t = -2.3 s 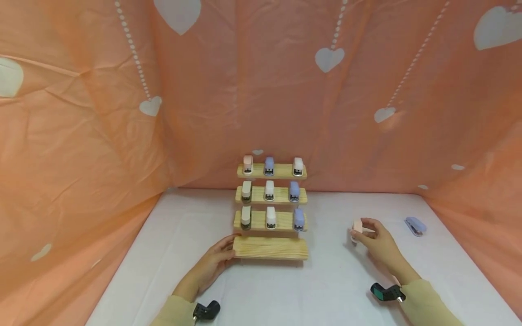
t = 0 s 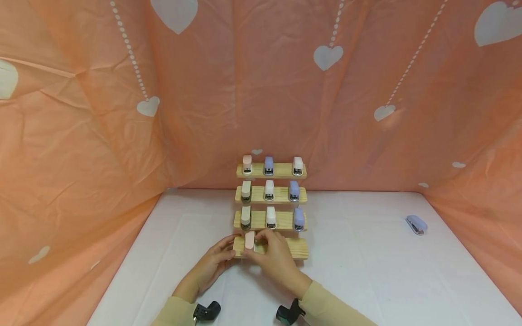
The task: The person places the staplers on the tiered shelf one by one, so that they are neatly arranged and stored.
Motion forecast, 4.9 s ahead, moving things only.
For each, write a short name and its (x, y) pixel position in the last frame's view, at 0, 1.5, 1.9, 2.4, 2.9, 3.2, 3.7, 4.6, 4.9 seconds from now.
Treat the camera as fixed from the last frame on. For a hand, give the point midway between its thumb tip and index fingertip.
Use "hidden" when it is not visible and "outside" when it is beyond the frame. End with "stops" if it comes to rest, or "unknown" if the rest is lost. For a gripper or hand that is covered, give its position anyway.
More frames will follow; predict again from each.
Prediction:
right hand: (246, 247) (243, 249) (255, 252) (293, 245) (334, 227) (356, 218) (394, 212) (409, 218) (410, 220)

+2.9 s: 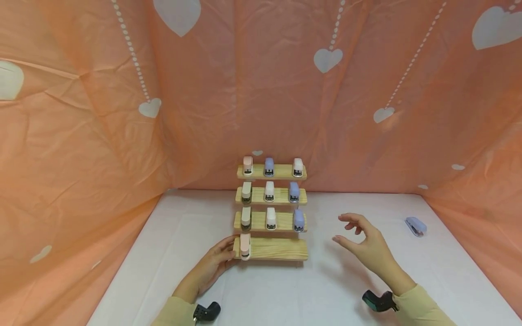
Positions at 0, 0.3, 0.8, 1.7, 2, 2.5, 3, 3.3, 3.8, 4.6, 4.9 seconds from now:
lavender mini stapler: (417, 226) (417, 226) (417, 226) (412, 223) (413, 224) (410, 222) (408, 221) (402, 223) (370, 236) (324, 250) (309, 256)
right hand: (334, 228) (356, 219) (393, 213) (408, 220) (410, 221) (410, 222) (407, 218) (401, 221) (365, 231) (319, 250) (304, 256)

